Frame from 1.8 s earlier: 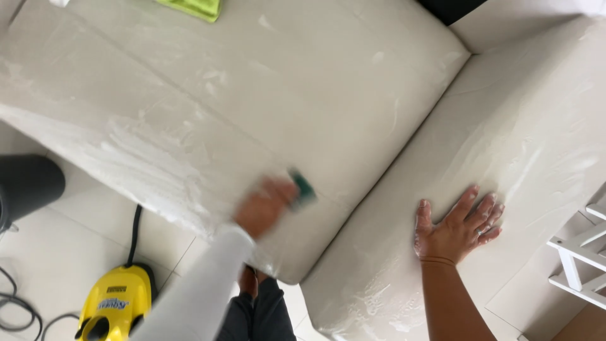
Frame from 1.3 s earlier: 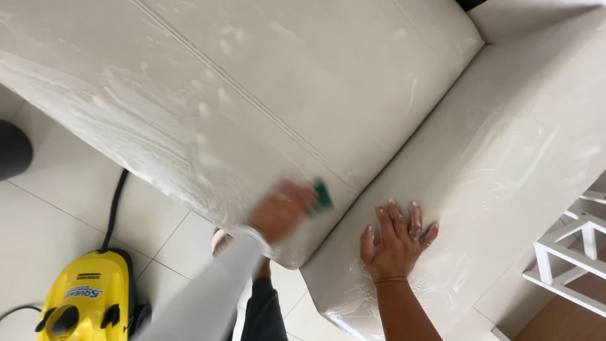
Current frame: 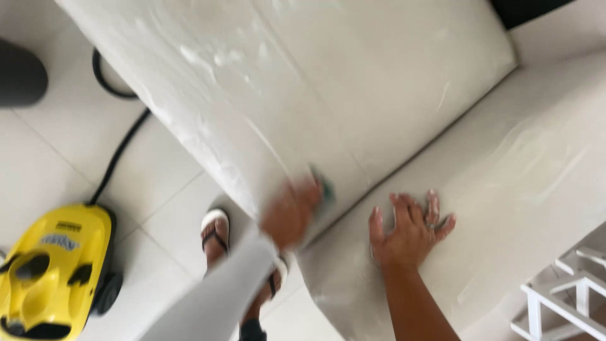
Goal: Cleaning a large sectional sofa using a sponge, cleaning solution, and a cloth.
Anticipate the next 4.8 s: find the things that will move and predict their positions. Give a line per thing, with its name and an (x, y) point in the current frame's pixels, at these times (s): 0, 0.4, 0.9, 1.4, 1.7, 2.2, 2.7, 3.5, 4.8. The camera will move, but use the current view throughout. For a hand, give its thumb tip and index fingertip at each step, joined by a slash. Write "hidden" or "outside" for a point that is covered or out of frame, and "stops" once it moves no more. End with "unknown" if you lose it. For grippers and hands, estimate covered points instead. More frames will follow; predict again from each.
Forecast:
dark green scouring sponge: (320, 189) (272, 134) (267, 120) (225, 76) (286, 203) (173, 64) (181, 63) (196, 61) (227, 139)
left hand: (294, 177)/(305, 155) (257, 165)/(262, 141) (252, 147)/(253, 118) (218, 115)/(224, 82) (259, 203)/(278, 186) (174, 89)/(165, 50) (241, 147)/(256, 128) (214, 95)/(198, 56) (176, 69)/(158, 49)
right hand: (379, 208)/(391, 198) (380, 212)/(392, 203) (381, 206)/(392, 198) (403, 203)/(412, 203) (391, 199)/(403, 198) (404, 172)/(417, 174) (337, 155)/(389, 136) (369, 197)/(385, 157) (340, 181)/(367, 145)

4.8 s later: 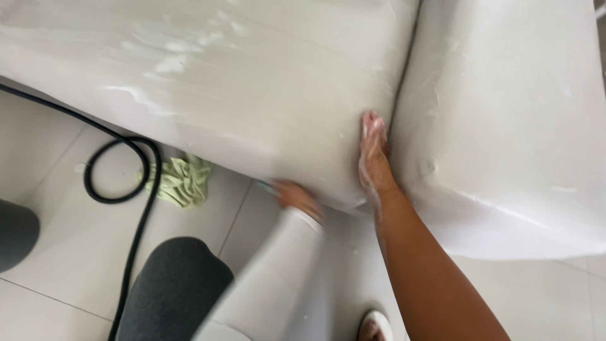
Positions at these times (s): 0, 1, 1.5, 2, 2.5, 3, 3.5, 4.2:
dark green scouring sponge: (267, 188) (124, 81) (167, 83) (207, 85) (245, 87) (249, 78) (299, 70) (247, 12)
left hand: (209, 148)/(186, 147) (152, 95)/(117, 67) (188, 124)/(192, 98) (219, 116)/(227, 85) (235, 98)/(236, 64) (240, 95)/(247, 63) (285, 76)/(291, 50) (263, 24)/outside
right hand: (382, 120)/(373, 113) (341, 136)/(366, 108) (347, 136)/(359, 107) (359, 135)/(355, 108) (359, 135)/(359, 106) (357, 134)/(359, 105) (384, 136)/(385, 108) (369, 140)/(386, 105)

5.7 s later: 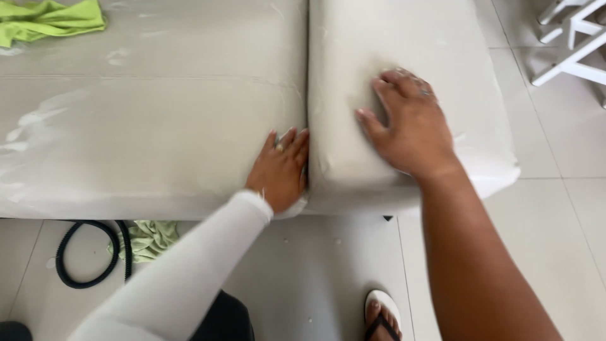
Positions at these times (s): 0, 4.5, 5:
dark green scouring sponge: hidden outside (7, 112)
left hand: (304, 169)/(309, 138) outside (48, 72)/(18, 34)
right hand: (366, 111)/(384, 80) (287, 136)/(292, 110) (115, 136)/(142, 104)

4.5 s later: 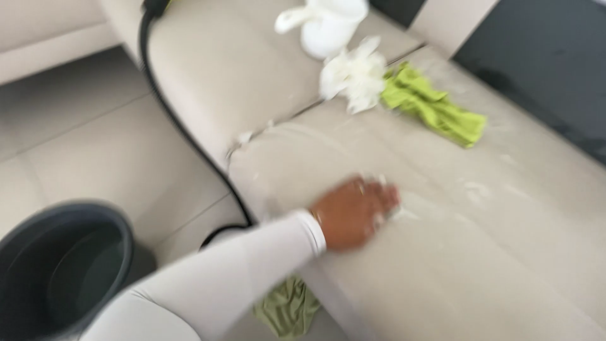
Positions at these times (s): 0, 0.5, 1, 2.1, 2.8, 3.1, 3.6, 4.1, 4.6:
dark green scouring sponge: (386, 204) (455, 206) (455, 206) (455, 206) (455, 206) (455, 206) (455, 206) (556, 155) (521, 147)
lime green cloth: (431, 106) (431, 106) (519, 139) outside stops
white mesh bath pouf: (354, 76) (354, 76) (354, 76) (594, 143) (553, 204) stops
white plastic water dipper: (331, 24) (331, 24) (331, 24) (331, 24) (372, 44) (456, 92) (487, 160) stops
left hand: (371, 207)/(386, 187) (440, 158)/(449, 126) (517, 125)/(528, 118) (584, 137)/(596, 130) (342, 67)/(328, 62) (417, 102)/(403, 97) (462, 149)/(471, 126) (513, 160)/(543, 149) (539, 159)/(550, 152)
right hand: (544, 321)/(566, 299) (458, 244)/(500, 236) (469, 243)/(512, 231) (457, 226)/(495, 214) (447, 215)/(484, 201) (446, 211)/(480, 201) (451, 214)/(480, 205) stops

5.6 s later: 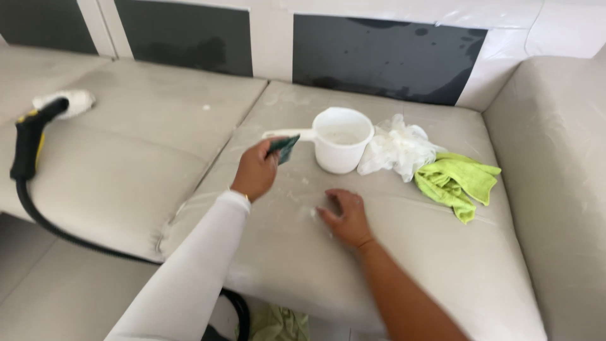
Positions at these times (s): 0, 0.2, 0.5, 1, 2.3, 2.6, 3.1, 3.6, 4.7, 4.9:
dark green scouring sponge: (283, 148) (270, 207) (219, 193) (286, 207) (248, 183) (266, 188) (169, 201) (165, 208) (196, 170) (252, 185)
left hand: (278, 155)/(286, 141) (296, 227)/(294, 200) (287, 204)/(273, 179) (313, 223)/(310, 201) (276, 196)/(276, 184) (276, 202)/(280, 191) (176, 215)/(179, 213) (176, 224)/(185, 206) (210, 183)/(205, 175) (262, 202)/(263, 187)
right hand: (324, 210)/(332, 193) (373, 245)/(371, 215) (383, 262)/(383, 226) (382, 260)/(383, 226) (382, 260)/(381, 227) (390, 265)/(388, 231) (384, 270)/(390, 233) (387, 261)/(392, 233) (366, 262)/(370, 226) (365, 262)/(369, 225)

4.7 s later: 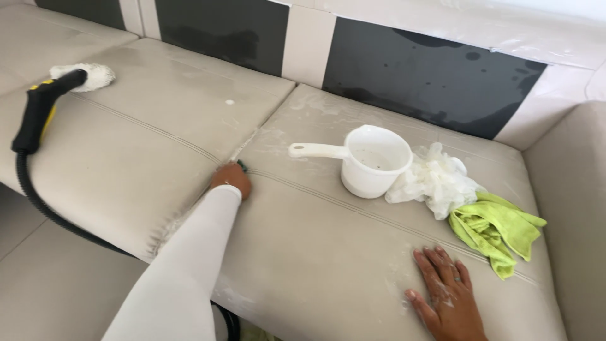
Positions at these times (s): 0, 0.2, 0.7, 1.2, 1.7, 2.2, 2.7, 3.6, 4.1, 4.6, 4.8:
dark green scouring sponge: (241, 167) (303, 194) (290, 180) (299, 188) (241, 168) (259, 182) (272, 179) (245, 171) (240, 175) (169, 238) (165, 250)
left hand: (244, 177)/(239, 168) (297, 205)/(299, 189) (284, 195)/(289, 190) (281, 187)/(290, 186) (235, 175)/(241, 172) (261, 187)/(267, 185) (274, 186)/(276, 184) (243, 183)/(248, 179) (231, 184)/(236, 173) (167, 257)/(171, 250) (160, 270)/(160, 254)

